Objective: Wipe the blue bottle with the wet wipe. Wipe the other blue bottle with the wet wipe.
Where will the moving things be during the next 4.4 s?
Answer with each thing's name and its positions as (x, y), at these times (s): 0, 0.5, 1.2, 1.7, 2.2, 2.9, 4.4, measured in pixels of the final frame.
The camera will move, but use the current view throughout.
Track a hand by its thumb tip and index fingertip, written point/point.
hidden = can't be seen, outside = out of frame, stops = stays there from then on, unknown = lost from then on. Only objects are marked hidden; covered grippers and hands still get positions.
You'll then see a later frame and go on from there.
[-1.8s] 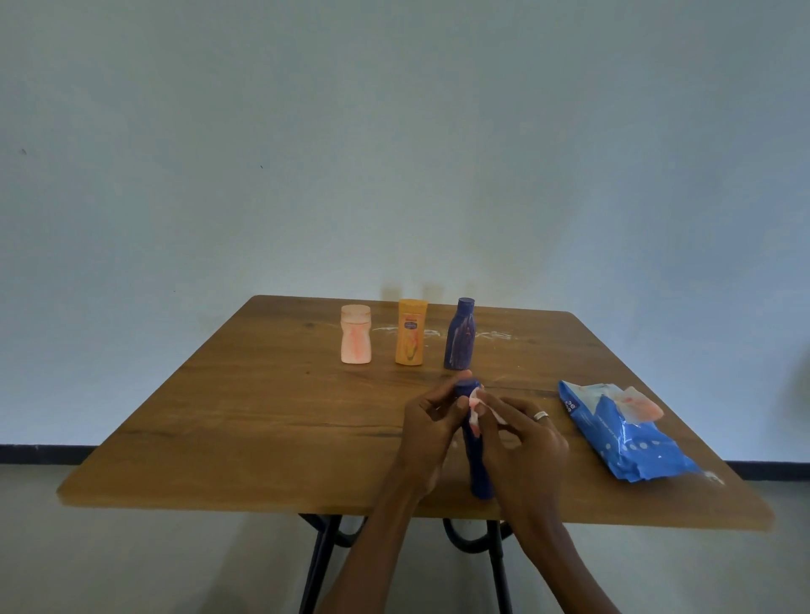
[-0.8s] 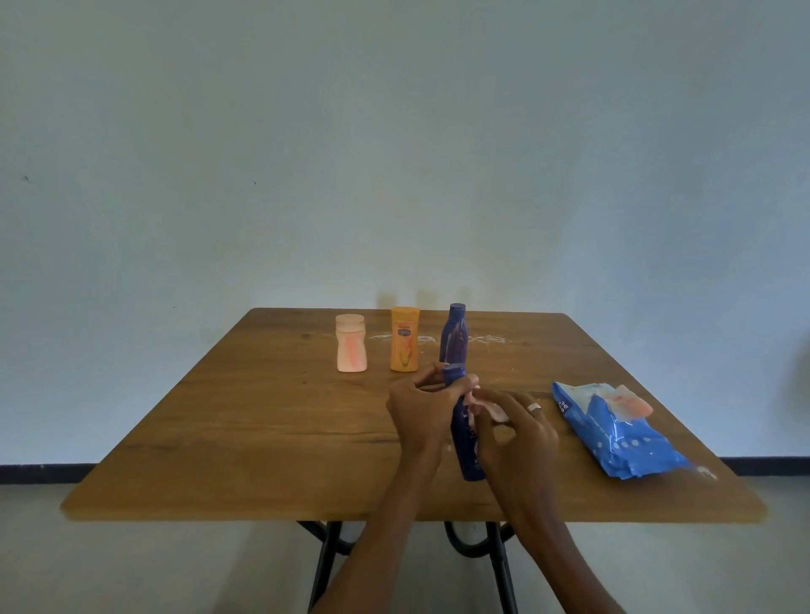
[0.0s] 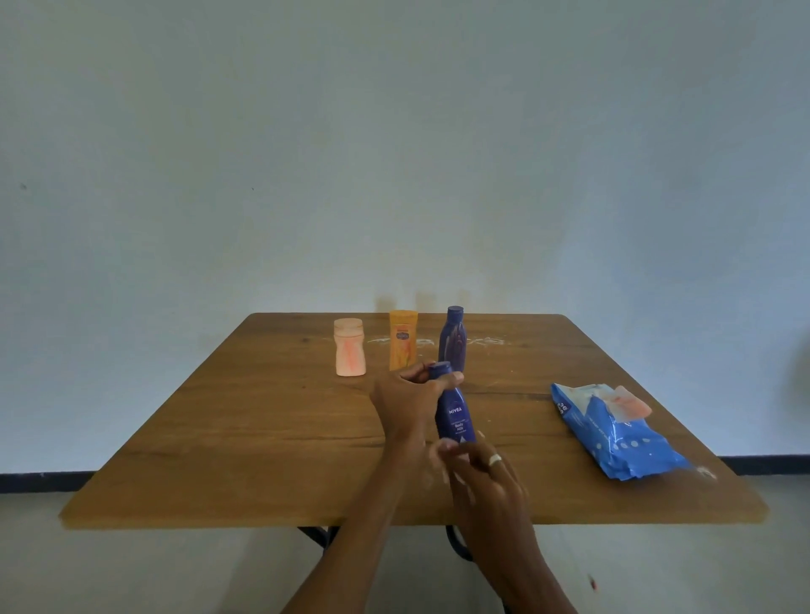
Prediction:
blue Nivea lotion bottle: (453, 415) (460, 431) (449, 406) (458, 384) (498, 344) (503, 351) (499, 344)
pink-stained wet wipe: (445, 447) (471, 409) (475, 453) (471, 471) (521, 418) (518, 380) (493, 356)
left hand: (458, 374)/(439, 363) (468, 380)/(451, 367) (446, 358)/(431, 349) (460, 343)/(441, 327) (516, 313)/(502, 305) (520, 325)/(507, 319) (454, 319)/(455, 320)
right hand: (437, 472)/(440, 450) (473, 436)/(479, 406) (464, 455)/(482, 445) (465, 474)/(474, 472) (520, 419)/(525, 417) (520, 380)/(524, 379) (494, 354)/(499, 352)

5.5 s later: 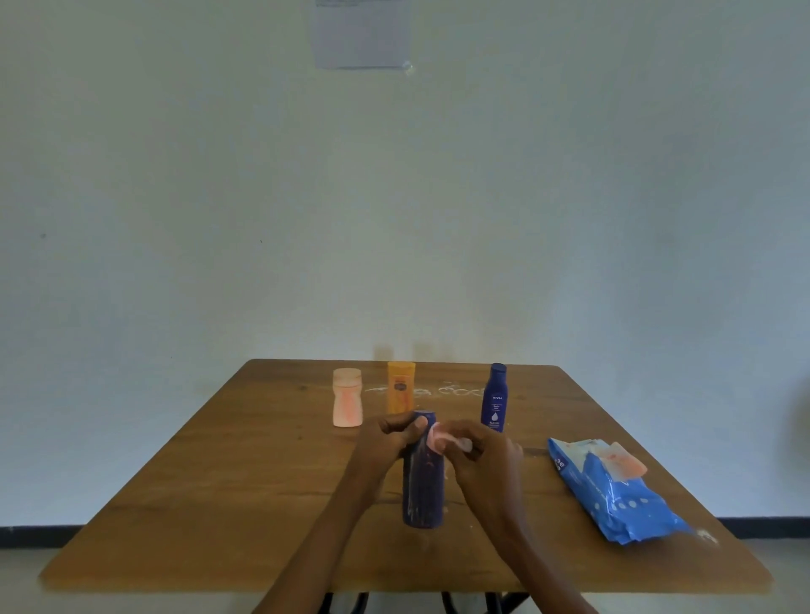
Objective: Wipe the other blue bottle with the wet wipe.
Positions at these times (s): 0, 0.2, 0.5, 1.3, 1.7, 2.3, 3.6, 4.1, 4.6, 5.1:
plain dark blue bottle: (423, 473) (428, 479) (421, 482) (410, 478) (410, 476) (410, 477) (409, 476) (402, 479) stops
pink-stained wet wipe: (440, 438) (438, 418) (426, 435) (423, 447) (425, 455) (427, 456) (400, 528) (408, 459) (411, 453) (406, 473)
left hand: (422, 421)/(430, 418) (432, 435)/(438, 428) (428, 437)/(432, 426) (415, 441)/(417, 425) (413, 438)/(417, 426) (410, 439)/(413, 422) stops
right hand: (439, 440)/(440, 430) (444, 419)/(441, 408) (426, 444)/(419, 431) (419, 465)/(421, 445) (425, 468)/(423, 453) (427, 462)/(425, 451) (400, 528)/(396, 526) (415, 475)/(411, 456) (411, 475)/(410, 456) (401, 481)/(399, 459)

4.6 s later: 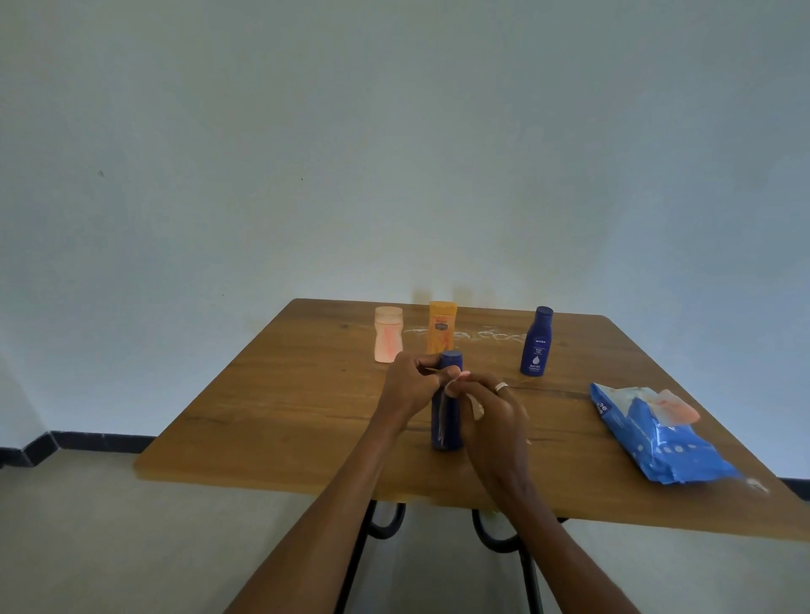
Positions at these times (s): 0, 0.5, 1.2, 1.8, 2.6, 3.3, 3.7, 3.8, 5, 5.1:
plain dark blue bottle: (445, 406) (442, 408) (453, 403) (453, 406) (453, 407) (457, 409) (464, 408) (462, 409) (459, 403) (453, 401)
pink-stained wet wipe: (454, 385) (449, 402) (452, 450) (474, 380) (472, 365) (468, 365) (474, 372) (478, 385) (478, 435) (477, 437)
left hand: (455, 367)/(453, 357) (457, 371)/(452, 359) (457, 368)/(449, 356) (458, 370)/(453, 359) (456, 374)/(457, 368) (461, 376)/(461, 359) (465, 381)/(458, 352) (461, 381)/(455, 350) (464, 367)/(453, 359) (452, 362)/(440, 351)
right hand: (454, 405)/(454, 387) (444, 410)/(443, 389) (464, 461)/(439, 460) (473, 381)/(474, 371) (469, 364)/(468, 356) (467, 361)/(460, 355) (472, 377)/(476, 376) (473, 391)/(474, 392) (473, 441)/(480, 440) (470, 447)/(480, 442)

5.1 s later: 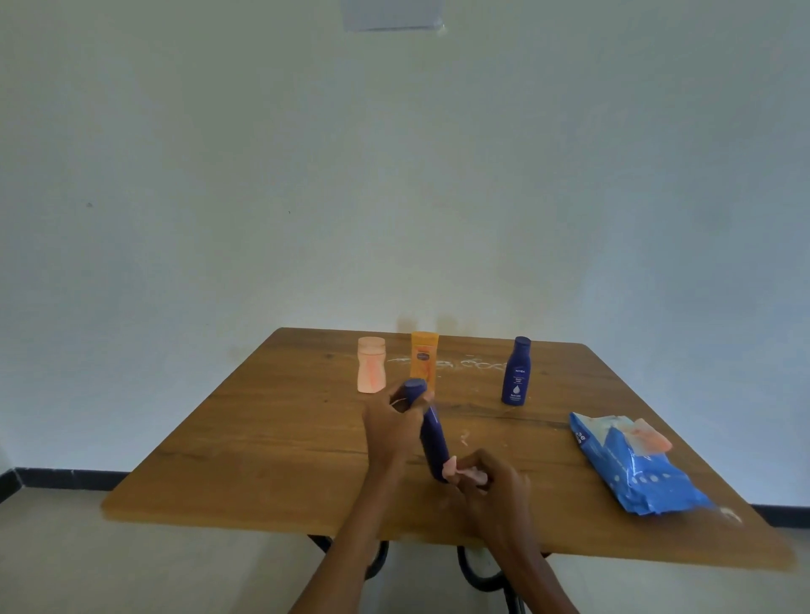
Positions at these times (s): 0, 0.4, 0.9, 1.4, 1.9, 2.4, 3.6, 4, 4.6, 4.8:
plain dark blue bottle: (432, 433) (429, 430) (436, 436) (442, 452) (440, 460) (457, 469) (454, 456) (451, 458) (447, 447) (446, 458)
pink-stained wet wipe: (456, 470) (438, 479) (441, 479) (465, 458) (467, 481) (461, 421) (468, 421) (451, 408) (445, 464) (448, 431)
left hand: (430, 393)/(418, 382) (414, 391)/(423, 383) (427, 392)/(439, 384) (431, 396)/(447, 389) (427, 405)/(446, 396) (442, 411)/(460, 404) (460, 419)/(472, 401) (451, 418)/(465, 409) stops
right hand: (448, 479)/(458, 474) (443, 503)/(442, 479) (439, 501)/(438, 481) (466, 466)/(467, 462) (464, 485)/(471, 489) (469, 432)/(466, 426) (466, 440)/(475, 414) (454, 409)/(450, 393) (447, 477)/(443, 458) (447, 454)/(452, 425)

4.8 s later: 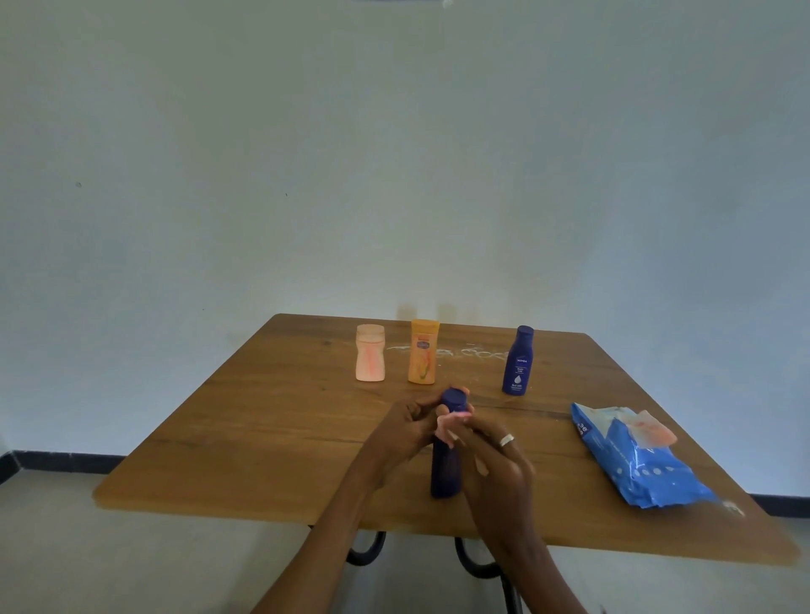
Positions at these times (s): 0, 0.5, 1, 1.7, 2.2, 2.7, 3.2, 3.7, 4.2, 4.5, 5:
pink-stained wet wipe: (449, 423) (433, 492) (444, 471) (466, 435) (464, 472) (472, 414) (472, 454) (459, 419) (473, 448) (471, 457) (460, 476)
left hand: (449, 406)/(462, 398) (446, 409)/(463, 400) (442, 407)/(460, 401) (447, 408)/(463, 399) (443, 409)/(462, 402) (448, 411)/(463, 400) (447, 414)/(470, 401) (450, 414)/(464, 402) (449, 415)/(467, 399) (446, 418)/(463, 397) (452, 429)/(461, 397)
right hand: (448, 446)/(453, 416) (437, 504)/(419, 499) (447, 483)/(428, 481) (469, 447)/(472, 430) (463, 477)/(462, 467) (471, 421)/(478, 403) (469, 458)/(466, 453) (450, 445)/(455, 419) (473, 455)/(475, 457) (467, 463)/(472, 461) (462, 481)/(458, 478)

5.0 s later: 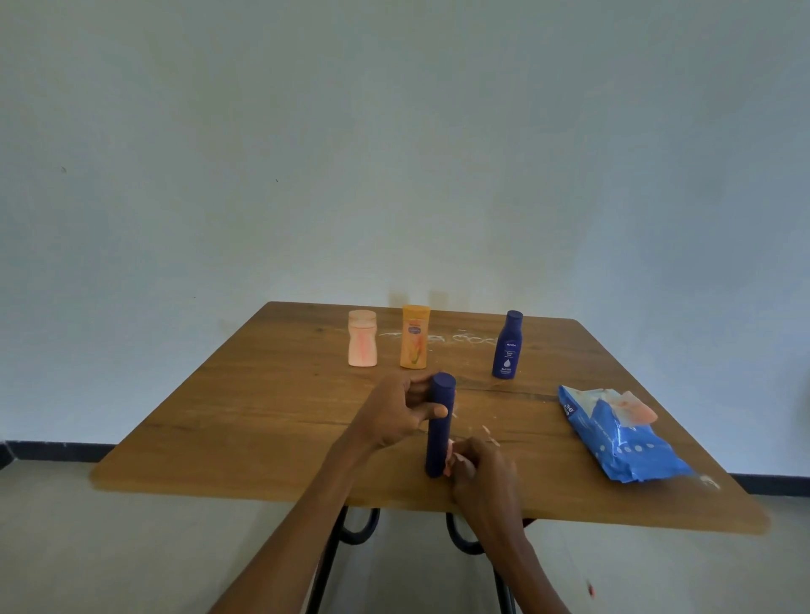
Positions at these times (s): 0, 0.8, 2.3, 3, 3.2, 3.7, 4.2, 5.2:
plain dark blue bottle: (439, 427) (441, 429) (461, 418) (447, 420) (449, 421) (449, 409) (440, 404) (441, 400)
pink-stained wet wipe: (449, 456) (462, 427) hidden (455, 408) (455, 398) (459, 372) (447, 425) (463, 415)
left hand: (441, 410)/(450, 380) (444, 401)/(450, 388) (482, 409)/(472, 398) (444, 384)/(457, 402) (460, 400)/(462, 388) (451, 409)/(461, 374) (436, 403)/(435, 375) (432, 394)/(426, 361)
right hand: (451, 461)/(447, 457) (461, 437)/(464, 428) (451, 462)/(440, 465) (449, 418)/(454, 395) (458, 405)/(464, 389) (465, 382)/(475, 359) (448, 451)/(444, 428) (465, 426)/(466, 417)

